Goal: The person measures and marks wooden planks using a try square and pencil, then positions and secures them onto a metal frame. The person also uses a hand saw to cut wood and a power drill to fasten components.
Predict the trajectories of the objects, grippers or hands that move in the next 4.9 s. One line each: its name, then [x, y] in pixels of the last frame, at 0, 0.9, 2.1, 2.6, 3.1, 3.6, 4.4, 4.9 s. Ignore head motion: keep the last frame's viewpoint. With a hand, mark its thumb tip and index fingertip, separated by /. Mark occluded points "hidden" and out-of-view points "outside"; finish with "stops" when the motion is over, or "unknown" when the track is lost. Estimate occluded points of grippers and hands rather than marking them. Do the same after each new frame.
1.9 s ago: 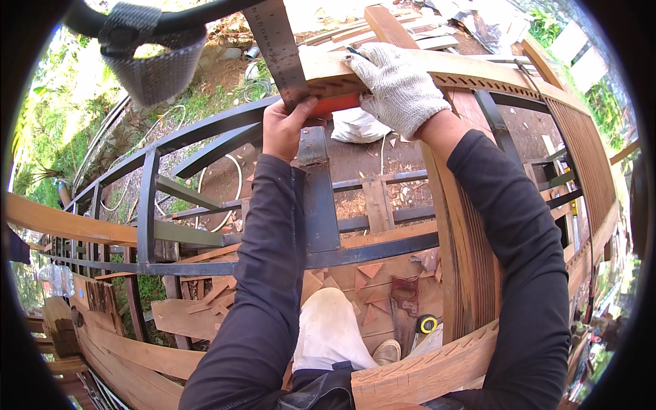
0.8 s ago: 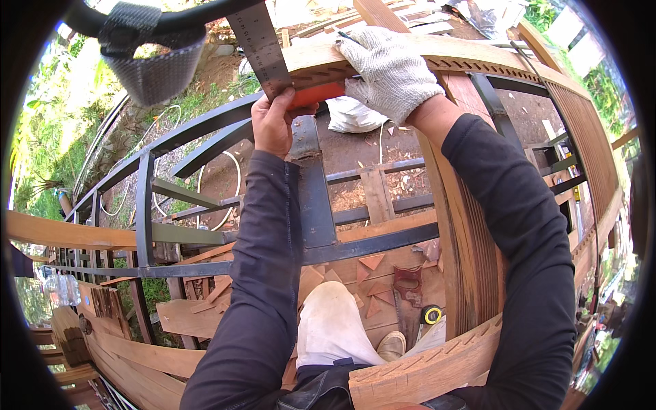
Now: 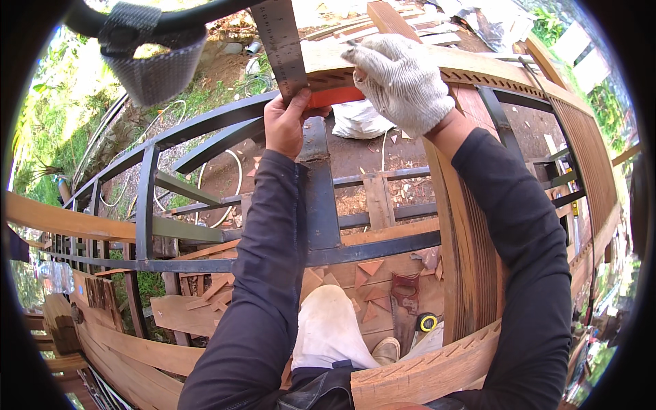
try square with orange handle: [290, 70] [298, 69] [297, 69] [256, 80] [272, 70] [369, 0] [324, 208] [307, 245]
pencil: [353, 44] [320, 87] [339, 43] hidden hidden hidden hidden hidden
left hand: [302, 90]/[314, 88] [308, 90]/[319, 87] [308, 90]/[318, 86] [262, 93]/[277, 89] [286, 100]/[291, 86] [280, 218]/[271, 225] [276, 202]/[268, 206] [270, 204]/[262, 208]
right hand: [360, 80]/[347, 57] [340, 102]/[324, 83] [349, 56]/[347, 44] [369, 57]/[363, 41] [337, 111]/[321, 76] [355, 54]/[378, 37] [397, 244]/[397, 218] [370, 284]/[372, 256]

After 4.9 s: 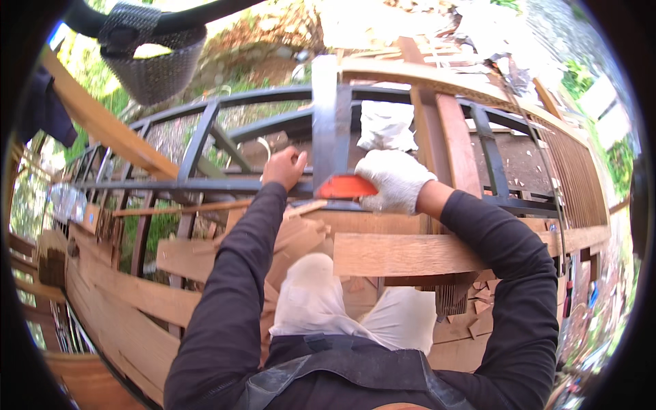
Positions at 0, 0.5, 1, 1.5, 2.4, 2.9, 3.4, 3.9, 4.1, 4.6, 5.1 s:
try square with orange handle: [330, 159] [325, 163] [332, 151] [351, 123] [351, 44] [377, 48] [375, 68] [377, 71] [375, 70] [373, 74] hidden
left hand: [305, 155]/[298, 159] [308, 160]/[302, 157] [316, 153]/[314, 155] [309, 139]/[312, 121] [354, 33]/[361, 27] [381, 39]/[386, 29] [380, 51]/[383, 50] [377, 52]/[384, 46] [376, 53]/[383, 47] [374, 57]/[381, 49] [367, 48]/[373, 41]
right hand: [364, 196]/[369, 179] [351, 206]/[359, 179] [363, 202]/[364, 178] [385, 174]/[375, 163] [373, 80]/[378, 62] [371, 68]/[371, 68] [384, 65]/[378, 63] [386, 66]/[375, 63] [384, 64]/[374, 62] [382, 63]/[377, 65] [391, 63]/[380, 60]

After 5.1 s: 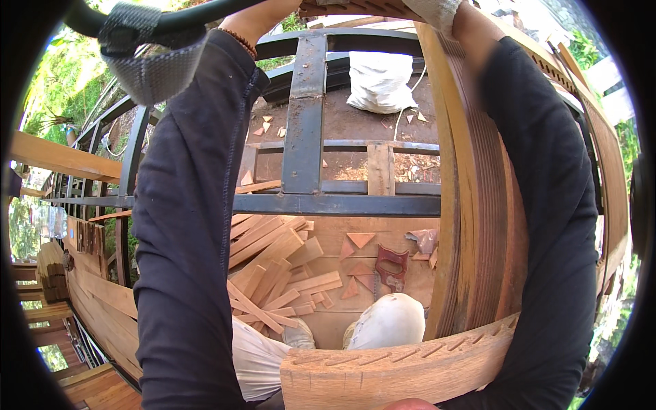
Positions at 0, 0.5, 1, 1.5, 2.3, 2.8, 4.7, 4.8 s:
right hand: outside outside outside outside outside [381, 14]/outside [368, 23]/[359, 2] [364, 22]/[355, 1]

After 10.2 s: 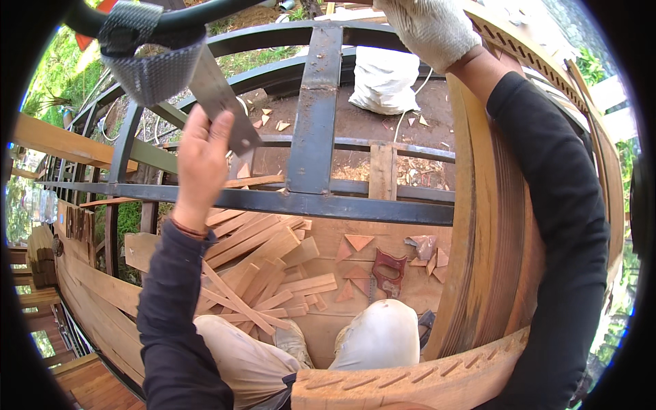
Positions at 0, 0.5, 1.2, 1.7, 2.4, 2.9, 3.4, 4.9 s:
try square with orange handle: [203, 74] [319, 63] hidden [437, 341] [453, 375] [453, 375] [453, 375] hidden
left hand: [232, 114]/[241, 105] [283, 141]/[276, 137] [277, 131]/[273, 131] [274, 114]/[264, 119] [256, 144]/[250, 137] [206, 358]/[209, 347] outside outside
right hand: outside [338, 17]/outside unknown

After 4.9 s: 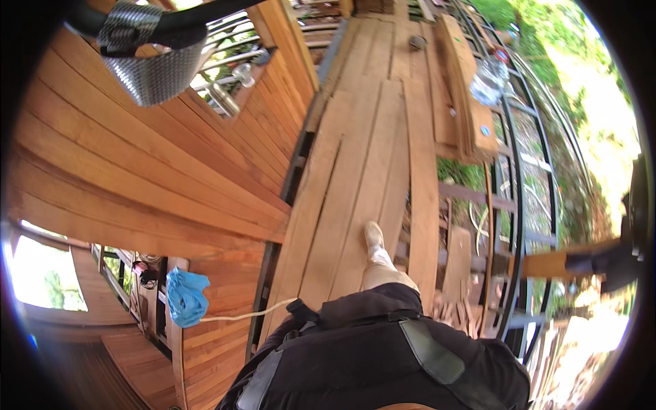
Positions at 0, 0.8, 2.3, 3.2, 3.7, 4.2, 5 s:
left hand: [315, 313]/[316, 311] [310, 190]/[311, 195] [313, 61]/[312, 64] [288, 7]/[292, 10] [279, 38]/[282, 39] [271, 37]/[273, 38] [245, 47]/[246, 51]
right hand: [430, 322]/[432, 324] [400, 138]/[404, 140] [361, 19]/[363, 22] [330, 3]/[330, 3] [318, 9]/[319, 11] [285, 10]/[286, 11] [250, 22]/[253, 23]

